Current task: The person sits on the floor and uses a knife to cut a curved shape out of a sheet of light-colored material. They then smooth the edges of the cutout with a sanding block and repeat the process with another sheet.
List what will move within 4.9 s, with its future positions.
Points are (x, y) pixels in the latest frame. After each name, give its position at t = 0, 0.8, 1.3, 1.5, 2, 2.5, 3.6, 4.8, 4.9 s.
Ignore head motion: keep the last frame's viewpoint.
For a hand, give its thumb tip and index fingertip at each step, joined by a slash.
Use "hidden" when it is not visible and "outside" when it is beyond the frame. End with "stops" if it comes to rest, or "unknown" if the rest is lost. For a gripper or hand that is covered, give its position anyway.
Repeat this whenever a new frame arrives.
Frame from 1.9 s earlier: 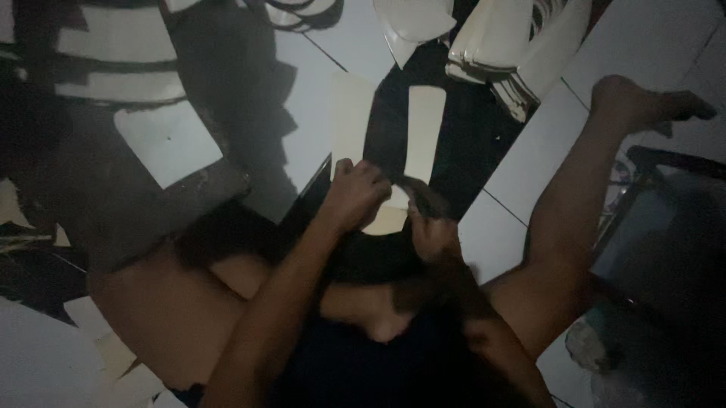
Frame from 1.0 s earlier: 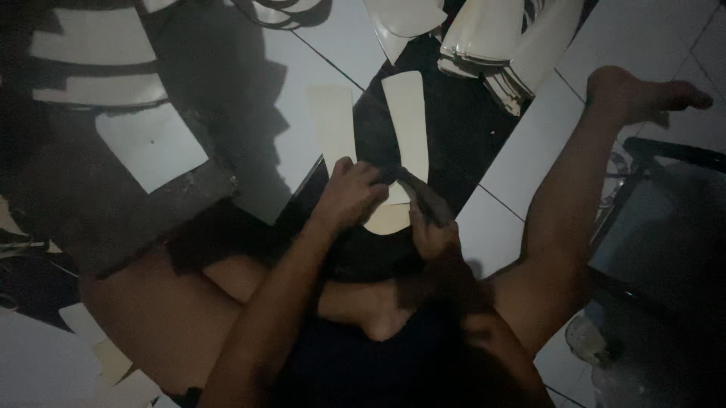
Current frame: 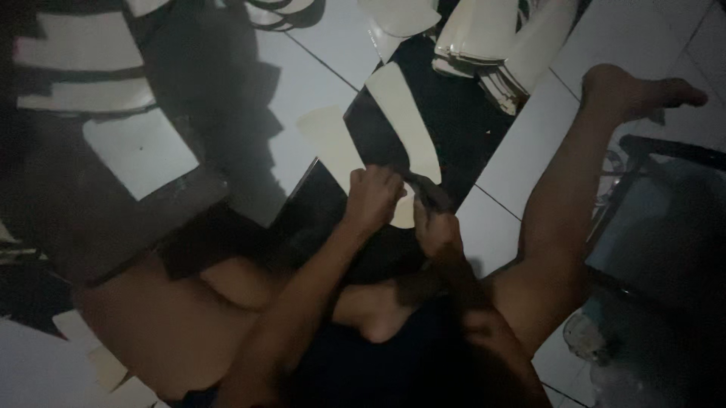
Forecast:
small dark hammer: (429, 193) (432, 198) (422, 205) (426, 198) (416, 204) (416, 200) (416, 202) (410, 207) (416, 200)
left hand: (403, 191)/(399, 184) (389, 199)/(394, 193) (388, 199)/(389, 185) (384, 200)/(388, 195) (384, 204)/(384, 193) (382, 201)/(383, 198) (380, 202)/(380, 196) (368, 199)/(370, 199) (365, 198)/(369, 197)
right hand: (420, 206)/(422, 196) (422, 206)/(425, 187) (415, 213)/(421, 205) (418, 212)/(420, 210) (411, 212)/(420, 210) (408, 217)/(415, 213) (406, 212)/(410, 203) (405, 215)/(404, 197) (407, 208)/(402, 192)

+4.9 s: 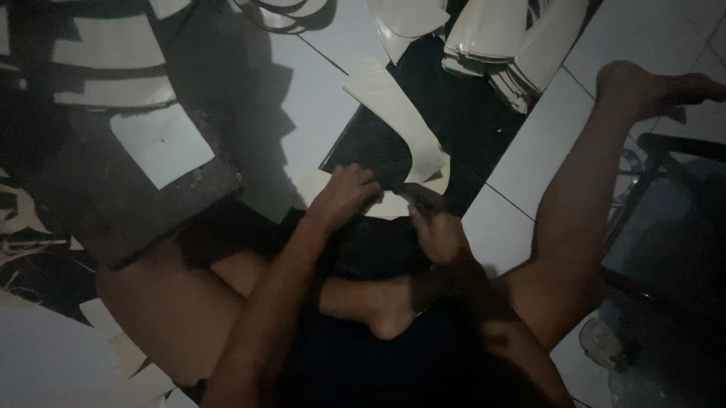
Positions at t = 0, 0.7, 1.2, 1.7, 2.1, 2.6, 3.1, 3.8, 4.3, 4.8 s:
small dark hammer: (420, 199) (413, 206) (434, 213) (430, 198) (424, 199) (410, 204) (417, 203) (391, 208) stops
left hand: (370, 199)/(374, 197) (373, 201)/(371, 197) (373, 207)/(371, 197) (390, 196)/(389, 185) (366, 204)/(380, 194) (364, 200)/(373, 191) (358, 203)/(363, 193) (360, 208)/(352, 199) (349, 207)/(350, 202) (337, 205)/(345, 203)
right hand: (411, 208)/(406, 192) (403, 212)/(397, 195) (423, 215)/(436, 207) (419, 207)/(423, 189) (411, 209)/(413, 208) (398, 214)/(403, 204) (403, 210)/(402, 195) (386, 219)/(394, 216) (381, 215)/(387, 201) (383, 216)/(383, 194)

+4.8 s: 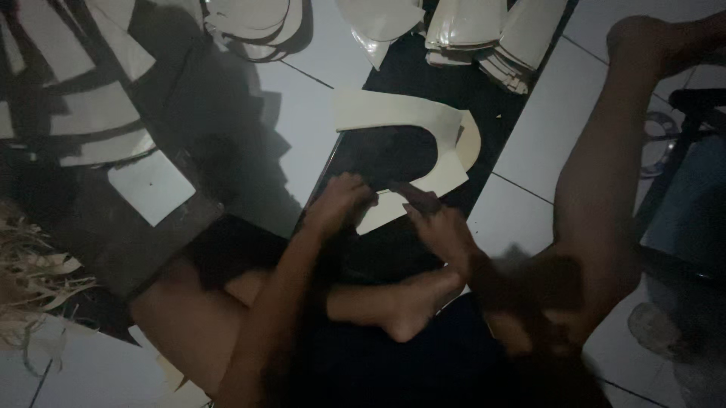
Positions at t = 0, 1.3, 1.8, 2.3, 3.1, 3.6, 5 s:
small dark hammer: (415, 197) (389, 204) (391, 204) (381, 213) (465, 172) (509, 168) hidden
cream U-shaped layered shoe upper: (427, 152) (428, 145) (426, 142) (429, 146) (418, 166) (378, 165) (328, 76)
left hand: (364, 204)/(372, 201) (347, 199)/(350, 197) (346, 206)/(351, 203) (354, 207)/(344, 210) (395, 229)/(392, 196) (374, 180)/(368, 169) (321, 127)/(300, 106)
right hand: (408, 209)/(406, 187) (387, 219)/(393, 207) (386, 217)/(384, 194) (376, 223)/(386, 211) (461, 185)/(475, 174) (488, 178)/(498, 178) (445, 115)/(389, 85)

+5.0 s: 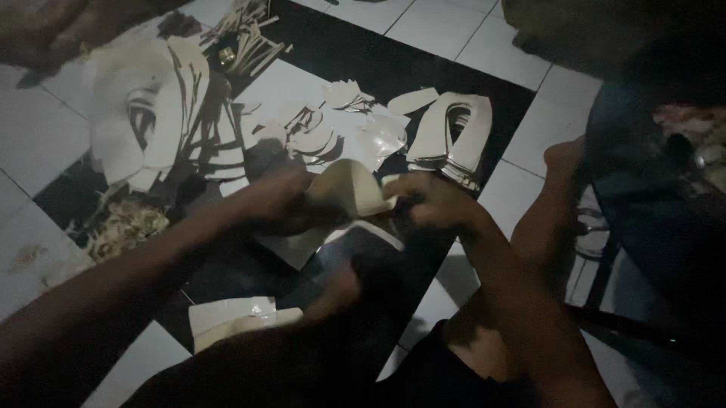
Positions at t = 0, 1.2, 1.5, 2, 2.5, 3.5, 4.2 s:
cream U-shaped layered shoe upper: (349, 198) (377, 150) (381, 173) (384, 288) (358, 289) (348, 294) (366, 297)
left hand: (342, 215)/(336, 211) (362, 184)/(364, 172) (369, 203)/(372, 190) (370, 295)/(368, 287) (307, 309)/(306, 316) (307, 384)/(291, 373) (383, 295)/(379, 294)
right hand: (412, 220)/(381, 204) (391, 176)/(382, 170) (394, 200)/(389, 192) (400, 291)/(396, 283) (383, 283)/(393, 289) (385, 289)/(380, 286) (409, 299)/(403, 290)

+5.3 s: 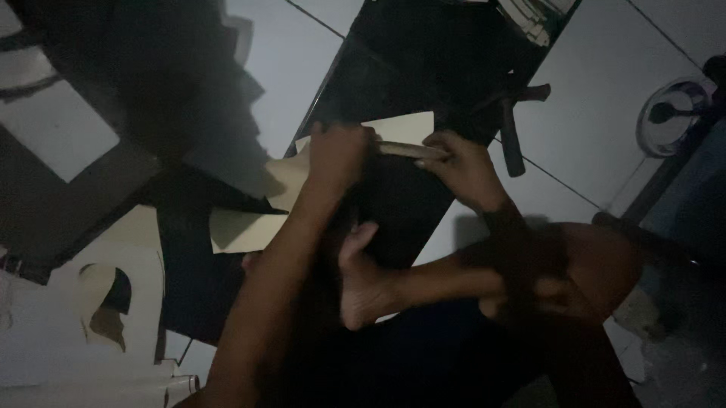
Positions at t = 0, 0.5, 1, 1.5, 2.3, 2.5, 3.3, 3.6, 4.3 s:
cream U-shaped layered shoe upper: (318, 172) (317, 173) (314, 172) (309, 173) (311, 178) (317, 174) (341, 146) (345, 141) (337, 143)
left hand: (367, 148)/(373, 143) (383, 153)/(374, 136) (379, 154)/(367, 146) (380, 152)/(361, 142) (332, 141)/(325, 136) (326, 145)/(319, 138) (373, 135)/(361, 119) (344, 151)/(313, 131) (344, 145)/(321, 140)
right hand: (419, 162)/(424, 147) (421, 150)/(427, 140) (429, 156)/(436, 148) (401, 155)/(392, 152) (363, 152)/(350, 141) (381, 143)/(393, 109) (388, 151)/(385, 144) (377, 146)/(376, 138) (361, 147)/(348, 133)

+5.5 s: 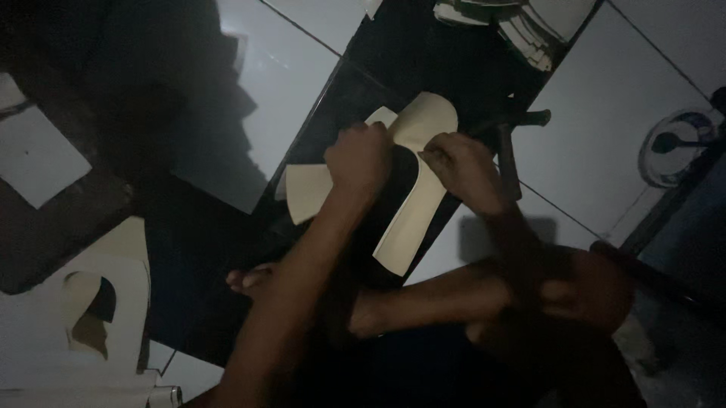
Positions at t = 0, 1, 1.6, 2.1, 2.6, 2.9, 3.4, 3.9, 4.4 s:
cream U-shaped layered shoe upper: (406, 159) (406, 145) (398, 181) (395, 183) (382, 183) (379, 182) (379, 176) (399, 182) (409, 191)
left hand: (384, 141)/(378, 141) (375, 129)/(372, 121) (378, 142)/(369, 139) (365, 141)/(360, 139) (312, 158)/(312, 133) (305, 153)/(298, 138) (287, 150)/(279, 133) (368, 174)/(371, 137) (372, 156)/(372, 123)
right hand: (424, 154)/(428, 149) (442, 128)/(459, 115) (417, 167)/(421, 156) (399, 152)/(402, 147) (376, 152)/(368, 149) (354, 158)/(337, 155) (316, 167)/(304, 167) (379, 175)/(372, 145) (436, 176)/(447, 140)

